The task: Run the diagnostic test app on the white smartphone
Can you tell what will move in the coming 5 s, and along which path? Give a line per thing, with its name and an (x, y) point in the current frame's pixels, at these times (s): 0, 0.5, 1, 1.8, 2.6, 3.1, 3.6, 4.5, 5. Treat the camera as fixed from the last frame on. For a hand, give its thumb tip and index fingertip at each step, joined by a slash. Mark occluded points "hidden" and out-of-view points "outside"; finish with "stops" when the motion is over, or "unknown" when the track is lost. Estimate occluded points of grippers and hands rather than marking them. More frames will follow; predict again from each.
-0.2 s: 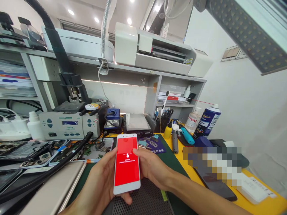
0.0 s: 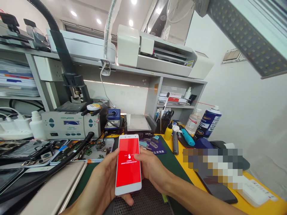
right hand: (131, 157)/(124, 154) (128, 159)/(123, 153) (127, 160)/(123, 156) (133, 157)/(124, 152) (137, 165)/(126, 155) (129, 154)/(126, 159) (136, 165)/(128, 158) (128, 159)/(124, 158) (135, 149)/(124, 154)

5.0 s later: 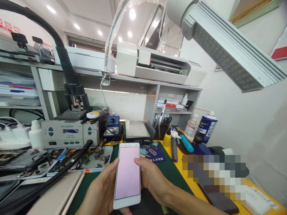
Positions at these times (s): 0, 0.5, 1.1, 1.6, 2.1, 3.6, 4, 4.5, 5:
right hand: (133, 157)/(123, 162) (132, 164)/(122, 162) (131, 167)/(122, 161) (131, 166)/(122, 161) (132, 162)/(124, 164) (131, 162)/(125, 164) (132, 162)/(122, 162) (132, 173)/(122, 161) (132, 180)/(121, 164)

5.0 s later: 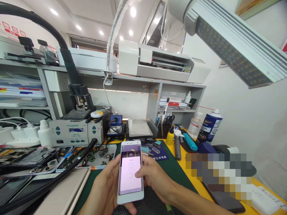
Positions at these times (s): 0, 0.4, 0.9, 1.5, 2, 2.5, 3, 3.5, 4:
right hand: (136, 177)/(125, 161) (136, 172)/(127, 162) (137, 155)/(126, 161) (137, 157)/(127, 161) (138, 169)/(126, 160) (136, 175)/(126, 160) (135, 173)/(125, 159) (135, 165)/(127, 162) (136, 156)/(126, 160)

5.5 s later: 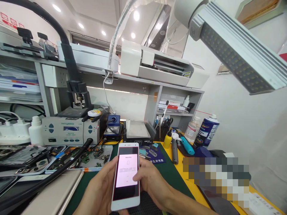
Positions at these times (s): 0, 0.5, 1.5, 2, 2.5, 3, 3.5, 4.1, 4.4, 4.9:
white smartphone: (127, 176) (128, 171) (129, 170) (129, 172) (128, 174) (128, 175) (129, 180) (128, 164) (129, 167) (133, 172)
left hand: (122, 155)/(134, 155) (120, 160)/(136, 157) (121, 158)/(139, 158) (122, 155)/(135, 155) (121, 153)/(138, 162) (122, 153)/(133, 162) (125, 154)/(132, 161) (120, 149)/(133, 153) (122, 151)/(136, 156) (124, 155)/(138, 161)
right hand: (134, 178)/(122, 163) (136, 177)/(124, 159) (133, 181)/(126, 164) (131, 182)/(125, 165) (137, 158)/(122, 167) (139, 148)/(125, 162) (137, 151)/(124, 169) (139, 173)/(126, 156) (134, 179)/(124, 158) (141, 146)/(123, 157)

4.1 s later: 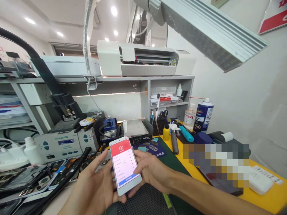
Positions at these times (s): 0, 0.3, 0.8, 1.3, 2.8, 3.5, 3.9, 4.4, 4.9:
white smartphone: (125, 165) (127, 168) (131, 172) (131, 173) stops
left hand: (114, 152)/(131, 153) (117, 154)/(134, 155) (120, 158)/(137, 160) (120, 158)/(137, 159) (124, 160)/(132, 157) (125, 162)/(133, 160) stops
right hand: (134, 173)/(122, 158) (131, 179)/(121, 160) (136, 145)/(121, 159) (134, 150)/(121, 163) (134, 153)/(121, 164) (135, 155)/(122, 162) (134, 156)/(123, 163) (133, 167)/(125, 165) (134, 173)/(125, 165)

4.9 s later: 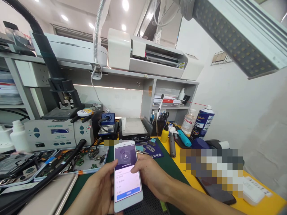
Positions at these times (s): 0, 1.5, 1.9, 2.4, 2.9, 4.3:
left hand: (125, 161)/(129, 159) (124, 199)/(126, 160) (124, 199)/(123, 158) (127, 199)/(125, 158) (128, 198)/(125, 159) (124, 164)/(129, 160)
right hand: (133, 172)/(123, 163) (133, 156)/(120, 164) (133, 156)/(120, 164) (133, 158)/(119, 164) (133, 158)/(120, 163) (131, 163)/(122, 164)

